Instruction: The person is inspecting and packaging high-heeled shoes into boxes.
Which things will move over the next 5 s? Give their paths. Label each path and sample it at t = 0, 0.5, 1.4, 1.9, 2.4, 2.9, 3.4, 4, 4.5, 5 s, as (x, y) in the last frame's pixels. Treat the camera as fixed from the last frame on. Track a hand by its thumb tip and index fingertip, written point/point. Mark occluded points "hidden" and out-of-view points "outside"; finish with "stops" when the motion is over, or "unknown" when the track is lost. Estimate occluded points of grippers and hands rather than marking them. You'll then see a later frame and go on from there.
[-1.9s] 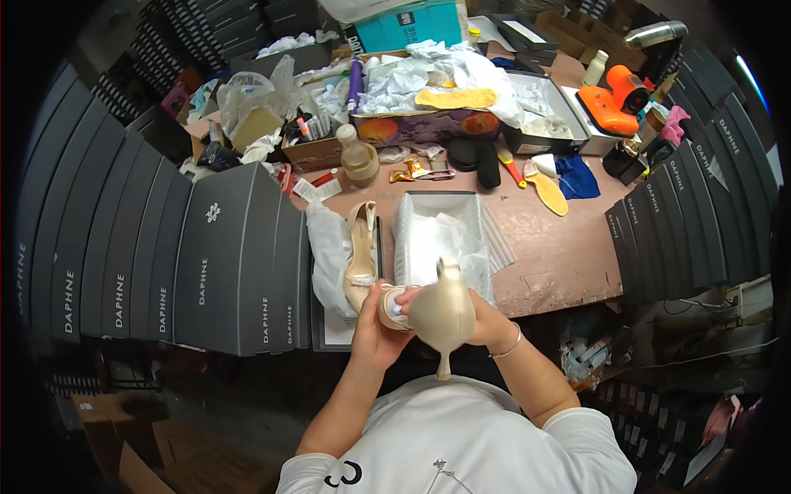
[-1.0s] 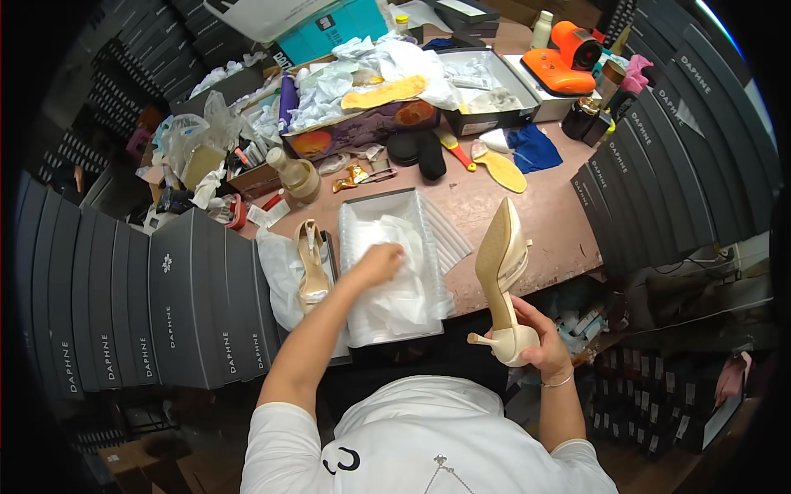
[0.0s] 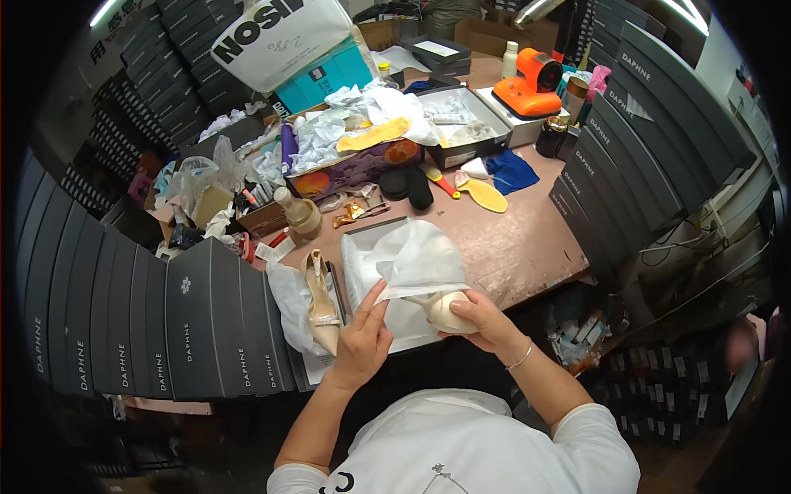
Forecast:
cream high-heeled shoe: (442, 294) (448, 242) hidden hidden hidden hidden hidden hidden hidden hidden
cream high-heeled shoe: (321, 303) (321, 303) (311, 304) (386, 357) (406, 299) (396, 338) (414, 322) (375, 253) (348, 260) (328, 257)
white shoe dust bag: (414, 259) (439, 272) (467, 251) stops
white shoe dust bag: (290, 306) (290, 306) (290, 306) (290, 306) (293, 226) (348, 274) (348, 274) (377, 285) (352, 292) (346, 296)
left hand: (385, 328)/(391, 300) (455, 373)/(476, 359) (316, 301)/(320, 299) (337, 306)/(336, 290) (282, 237)/(278, 245) (338, 310)/(327, 290) (362, 305)/(367, 280) (435, 397)/(450, 379) (258, 321)/(283, 300) (303, 347)/(323, 321)
right hand: (453, 304)/(434, 298) (437, 317)/(435, 292) (463, 341)/(453, 307) (448, 374)/(415, 349) (477, 364)/(422, 315) (419, 336)/(391, 316) (452, 317)/(402, 306) (377, 299)/(360, 283) (383, 298)/(362, 284) (348, 313)/(326, 303)

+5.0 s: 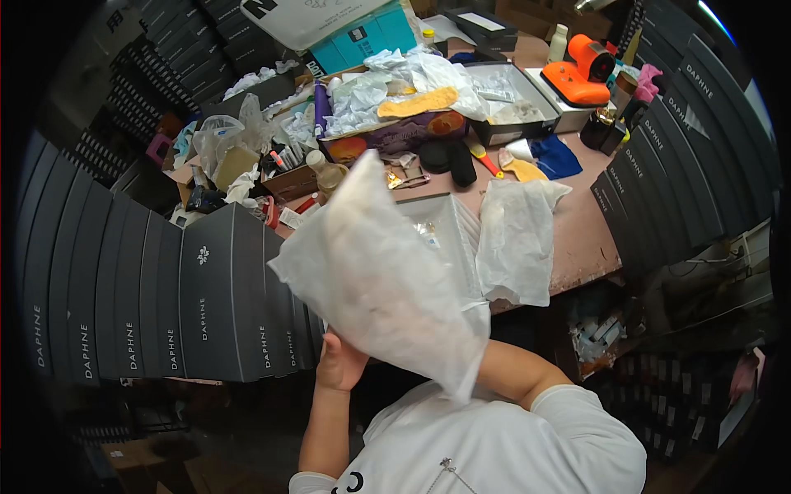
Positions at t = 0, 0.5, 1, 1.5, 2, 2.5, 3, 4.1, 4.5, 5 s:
cream high-heeled shoe: (368, 235) (434, 246) hidden hidden hidden hidden hidden hidden hidden hidden
white shoe dust bag: (518, 240) (518, 240) (518, 240) (518, 240) (518, 240) (525, 226) (470, 287) (417, 260) (406, 242) hidden
white shoe dust bag: (383, 278) (429, 251) (434, 266) (404, 274) hidden hidden hidden hidden hidden hidden
gray shoebox lid: (340, 302) (340, 302) (340, 302) (340, 302) (340, 302) (340, 302) (340, 302) (340, 302) (340, 302) (326, 284)
white ribbed foam sheet: (451, 241) (451, 241) (451, 241) (451, 241) (424, 273) (435, 279) (408, 253) (408, 253) (424, 292) (421, 277)
left hand: (333, 332)/(354, 302) (426, 303)/(396, 279) (444, 327)/(418, 294) (384, 330)/(396, 327) (413, 310)/(402, 297) (427, 251)/(425, 243) (440, 279)/(433, 249) (454, 289)/(437, 269) (380, 321)/(368, 310) (328, 343)/(330, 331)
right hand: (384, 297)/(359, 283) (492, 289)/(452, 276) (478, 301)/(454, 278) (418, 314)/(433, 300) (494, 303)/(508, 268) (561, 202)/(556, 196) (453, 391)/(435, 384) (518, 209)/(499, 204) (421, 294)/(427, 258) (402, 310)/(390, 260)

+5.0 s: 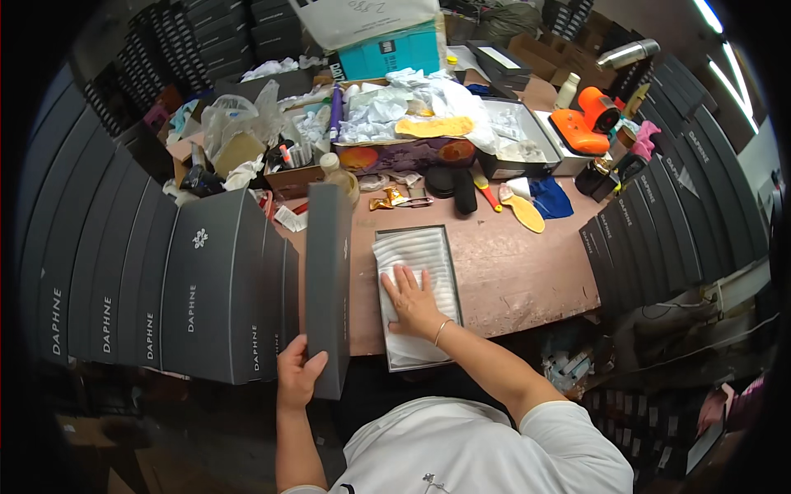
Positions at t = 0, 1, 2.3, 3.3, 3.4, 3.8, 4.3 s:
gray shoebox base: (418, 298) (461, 274) hidden hidden hidden hidden hidden
gray shoebox lid: (326, 290) (464, 228) hidden hidden hidden hidden hidden
gray shoebox base: hidden hidden hidden (456, 353) (459, 274) stops
gray shoebox lid: (198, 284) hidden (205, 287) (443, 285) (425, 278) (335, 319) (335, 319)
white ribbed foam sheet: hidden hidden hidden hidden (470, 259) (440, 294) (495, 269)
white shoe dust bag: hidden hidden hidden hidden hidden (442, 243) (453, 266)
left hand: (325, 351)/(327, 338) (411, 253)/(442, 243) (201, 275)/(176, 253) (393, 307)/(388, 299) (363, 312)/(350, 295) (392, 336)/(386, 319) (440, 341)/(449, 315)
right hand: (391, 325)/(385, 274) (520, 317)/(538, 251) unknown

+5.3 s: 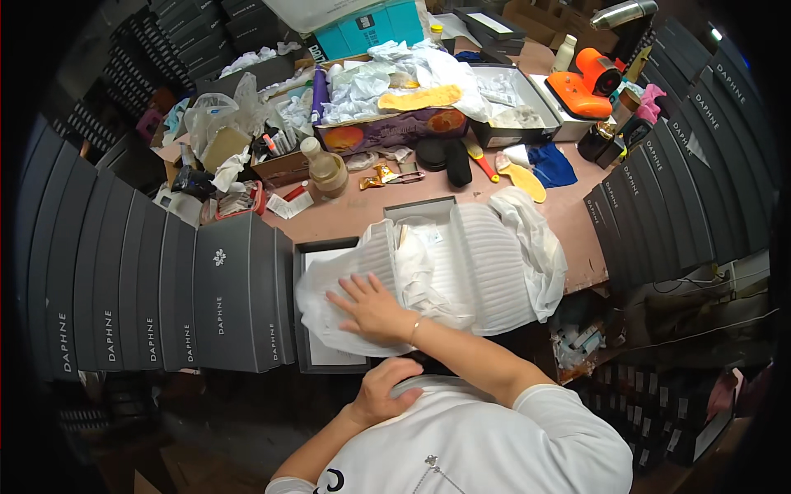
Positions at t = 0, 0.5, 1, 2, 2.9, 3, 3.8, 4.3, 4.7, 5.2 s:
white ribbed foam sheet: (402, 278) (408, 282) (411, 265) (406, 288) stops
white shoe dust bag: (423, 274) (423, 274) (423, 274) (357, 306) (364, 281) (355, 293) (257, 268) (301, 248) stops
cream high-heeled shoe: (404, 237) (404, 237) (404, 237) (355, 277) (384, 267) (399, 245) (444, 211) (383, 323) (372, 320) (380, 320)
crumpled paper stuffing wad: hidden hidden hidden hidden hidden hidden hidden (394, 299) (362, 301) (366, 304)
left hand: (414, 381)/(412, 363) (396, 271)/(381, 255) (366, 284)/(359, 263) (365, 330)/(360, 305) (305, 288)/(336, 276) (315, 291)/(346, 278) (227, 322)/(227, 285) (357, 290)/(398, 305) (334, 310)/(376, 300) (342, 314)/(383, 303)
right hand: (348, 322)/(339, 286) (467, 297)/(470, 274) (422, 296)/(431, 265) (376, 288)/(371, 268) (423, 285)/(421, 253) (406, 309)/(406, 270) (475, 246)/(476, 235) (410, 280)/(405, 253) (370, 319)/(361, 295) (367, 325)/(368, 290)

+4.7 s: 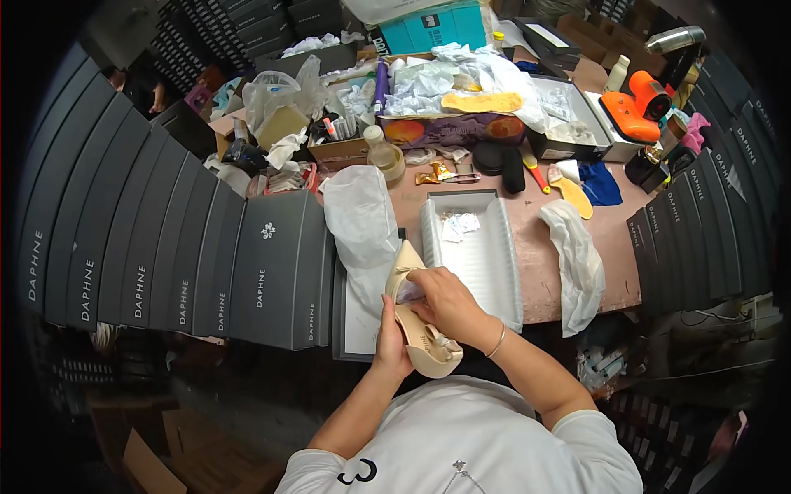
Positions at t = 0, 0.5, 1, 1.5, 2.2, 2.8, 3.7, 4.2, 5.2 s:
cream high-heeled shoe: (418, 311) (426, 312) (418, 307) (417, 314) (397, 293) (440, 270) (409, 326) (411, 354) (399, 357)
crumpled paper stuffing wad: (409, 291) (414, 293) (440, 314) (480, 231) stops
white curved toe insert: hidden hidden (413, 291) (458, 227) stops
white flat forefoot pad: hidden hidden hidden hidden (451, 254) (457, 265) (466, 281) stops
left hand: (382, 296)/(423, 292) (389, 301)/(430, 296) (382, 293)/(418, 289) (378, 297)/(414, 287) (357, 284)/(397, 277) (407, 253)/(441, 247) (367, 264)/(385, 266) (366, 288)/(381, 288) (366, 295)/(391, 288)
right hand: (416, 309)/(412, 284) (414, 314)/(420, 280) (438, 312)/(435, 272) (419, 305)/(421, 297) (456, 282)/(456, 260) (451, 271)/(449, 255) (368, 328)/(376, 310) (373, 354)/(377, 334) (462, 303)/(455, 283)

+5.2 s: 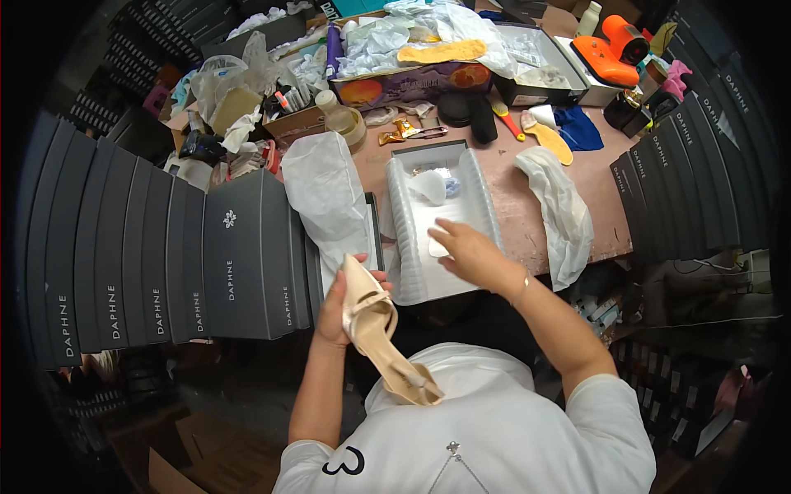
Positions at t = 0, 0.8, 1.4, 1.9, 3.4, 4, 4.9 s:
white shoe dust bag: (560, 216) (560, 216) (560, 216) (560, 216) (533, 213) (383, 263) (468, 234)
cream high-heeled shoe: (381, 331) (374, 289) (390, 290) (376, 277) (318, 237) (318, 237) hidden
cream high-heeled shoe: hidden hidden hidden hidden hidden (372, 251) (526, 160)
crumpled paper stuffing wad: (451, 186) (451, 186) (451, 186) (436, 203) hidden hidden hidden
white curved toe insert: (428, 186) (424, 180) (371, 244) (368, 255) hidden hidden hidden
white flat forefoot pad: (439, 243) (369, 276) hidden hidden hidden hidden hidden
left hand: (335, 271)/(362, 259) (369, 284)/(382, 283) (376, 275)/(390, 268) (360, 267)/(361, 256) (457, 260)/(444, 234) (353, 245)/(372, 231) (358, 249)/(365, 230)
right hand: (440, 264)/(430, 244) (421, 202)/(430, 185) (373, 253)/(356, 221) (443, 213)/(441, 201) (545, 218)/(543, 202) (522, 204)/(511, 225) (548, 191)/(562, 175)

